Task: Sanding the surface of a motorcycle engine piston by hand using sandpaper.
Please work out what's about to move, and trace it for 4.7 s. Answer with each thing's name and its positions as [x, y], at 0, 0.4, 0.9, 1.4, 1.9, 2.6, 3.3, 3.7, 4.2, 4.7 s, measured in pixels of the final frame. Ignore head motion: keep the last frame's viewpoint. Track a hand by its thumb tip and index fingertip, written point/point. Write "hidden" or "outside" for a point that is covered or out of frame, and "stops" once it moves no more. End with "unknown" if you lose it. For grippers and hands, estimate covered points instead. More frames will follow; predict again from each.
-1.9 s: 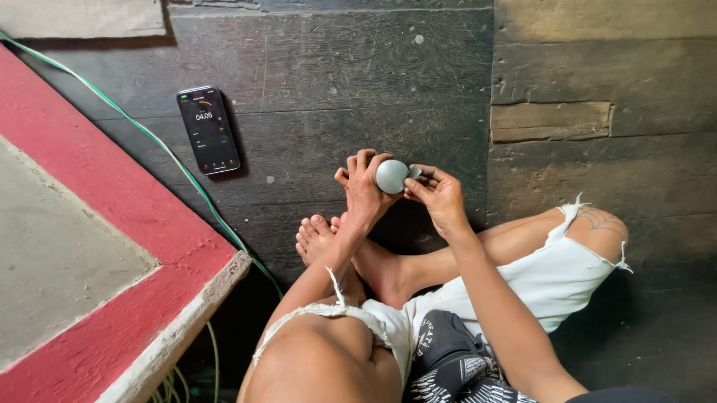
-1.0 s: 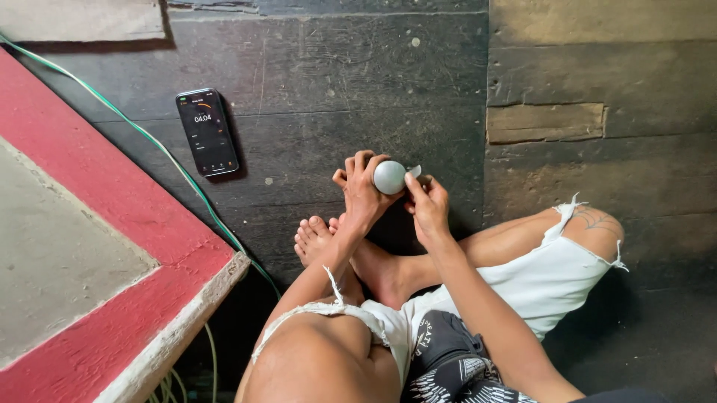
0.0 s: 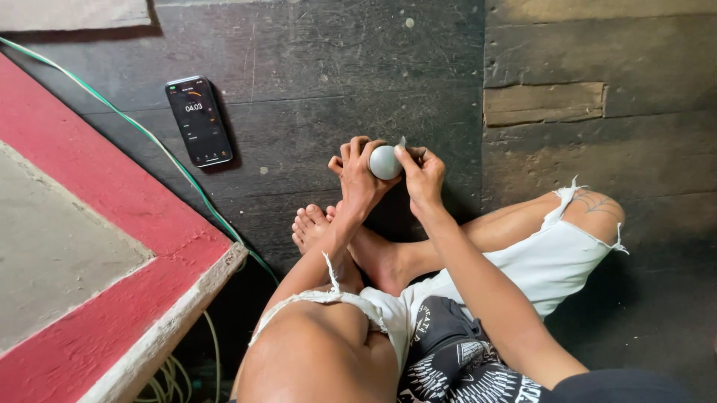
small piece of sandpaper: [402, 143] [401, 139] [404, 155] [402, 153] [393, 149] [395, 162] [389, 144] [388, 146] [385, 153] [382, 154]
left hand: [403, 178]/[385, 144] [402, 179]/[383, 144] [401, 180]/[383, 145] [401, 179]/[382, 146] [399, 175]/[384, 144] [394, 173]/[383, 143] [392, 172]/[384, 139] [390, 173]/[383, 139] [387, 164]/[382, 139] [388, 163]/[384, 139]
right hand: [394, 148]/[399, 153] [393, 145]/[398, 152] [398, 160]/[405, 167] [396, 159]/[402, 161] [385, 152]/[392, 150] [390, 166]/[395, 165] [383, 153]/[390, 152] [382, 153]/[389, 151] [379, 162]/[388, 158] [377, 162]/[383, 158]

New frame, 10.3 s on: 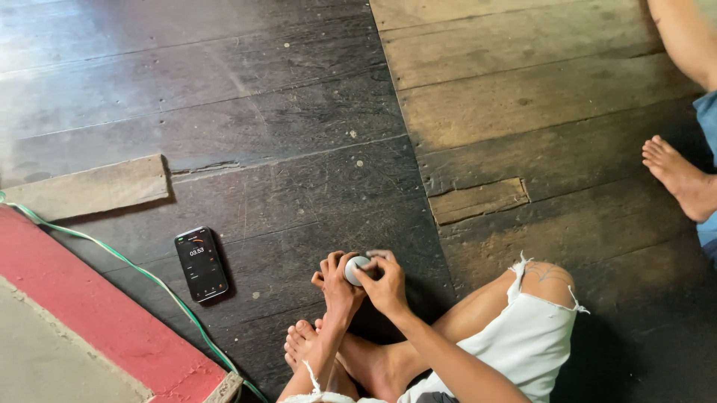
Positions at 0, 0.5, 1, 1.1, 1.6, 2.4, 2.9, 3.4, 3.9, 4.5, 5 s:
small piece of sandpaper: [360, 266] [359, 265] [357, 264] [363, 277] [371, 250] [382, 275] [358, 257] [356, 258] [353, 260] [359, 277] [360, 276]
left hand: [367, 274]/[358, 256] [367, 278]/[360, 256] [361, 280]/[360, 256] [365, 281]/[358, 257] [374, 292]/[352, 265] [373, 287]/[350, 261] [367, 290]/[350, 262] [370, 289]/[352, 264] [364, 285]/[355, 262] stops
right hand: [353, 272]/[363, 272] [354, 269]/[362, 270] [351, 272]/[360, 271] [359, 280]/[369, 282] [366, 257]/[371, 250] [374, 276]/[376, 267] [351, 261]/[359, 257] [349, 260]/[357, 259] [346, 264]/[356, 255] [352, 280]/[360, 261] [352, 279]/[360, 262]

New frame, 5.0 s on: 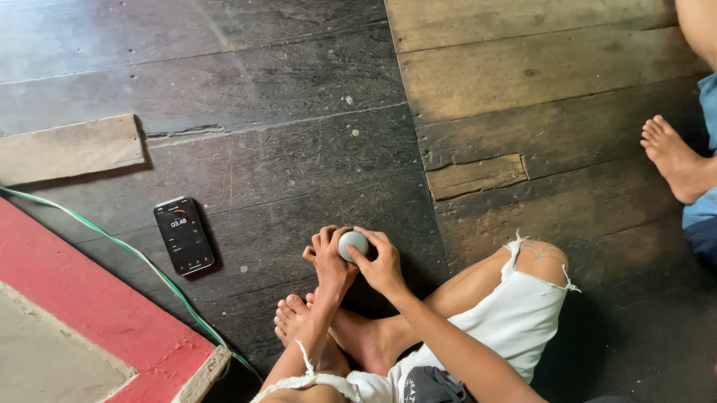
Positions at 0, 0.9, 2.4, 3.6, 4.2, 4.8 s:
gray metal piston: [353, 245] [352, 243] [350, 249] [364, 235] [359, 240] [360, 239]
small piece of sandpaper: [353, 246] [351, 227] [345, 232] [365, 233] [357, 246] [362, 221]
left hand: [355, 253]/[352, 230] [361, 252]/[352, 229] [360, 258]/[344, 234] [370, 244]/[358, 220] [366, 251]/[351, 226] [375, 249]/[352, 225]
right hand: [345, 249]/[353, 231] [346, 232]/[350, 226] [338, 233]/[345, 231] [358, 238]/[362, 219] [350, 244]/[354, 224] [354, 225]/[356, 221]

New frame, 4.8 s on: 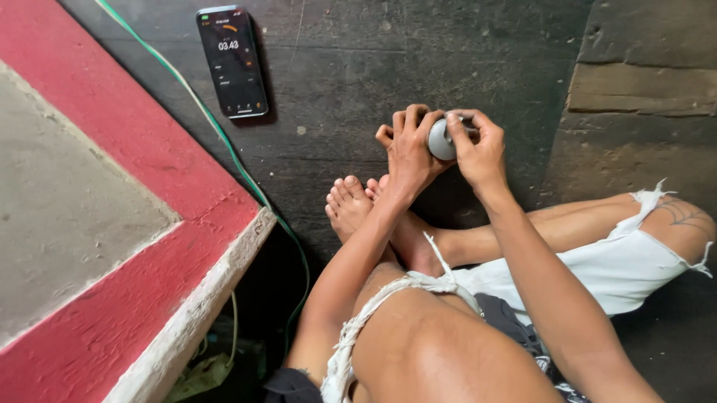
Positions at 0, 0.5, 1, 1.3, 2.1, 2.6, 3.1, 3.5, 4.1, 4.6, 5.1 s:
gray metal piston: [445, 139] [452, 138] [450, 138] [447, 137] [446, 140] [438, 142] stops
small piece of sandpaper: [457, 116] [450, 134] [452, 137] [459, 120] [460, 115] [460, 133] [448, 136] [451, 137] [454, 119] [461, 131] [457, 143]
left hand: [458, 157]/[443, 117] [460, 154]/[448, 117] [458, 157]/[444, 119] [461, 156]/[444, 115] [463, 158]/[443, 120] [451, 164]/[442, 123] [443, 172]/[443, 130] [443, 167]/[442, 124] [442, 161]/[446, 123] stops
right hand: [447, 118]/[448, 114] [436, 135]/[446, 114] [439, 138]/[449, 115] [448, 121]/[450, 113] [450, 112]/[455, 112] [448, 133]/[453, 125] [437, 136]/[447, 132] [442, 140]/[450, 135] [449, 124]/[452, 120] [452, 136]/[457, 133] [449, 146]/[453, 147]

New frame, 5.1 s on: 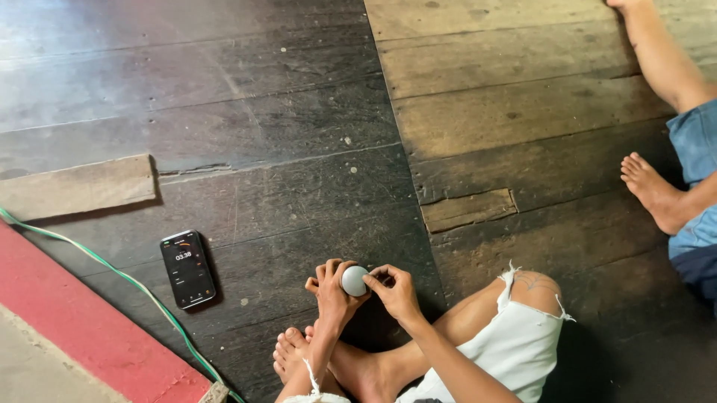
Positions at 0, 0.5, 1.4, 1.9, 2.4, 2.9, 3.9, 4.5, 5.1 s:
small piece of sandpaper: [370, 275] [363, 264] [372, 269] [366, 267] [361, 263] [359, 263] [357, 275] stops
right hand: [364, 280]/[369, 280] [355, 267]/[363, 265] [365, 273]/[370, 265] [363, 272]/[363, 267] [360, 280]/[356, 262] [359, 278]/[354, 261] [360, 294]/[354, 275] [361, 285]/[355, 273] [352, 277]/[357, 271]

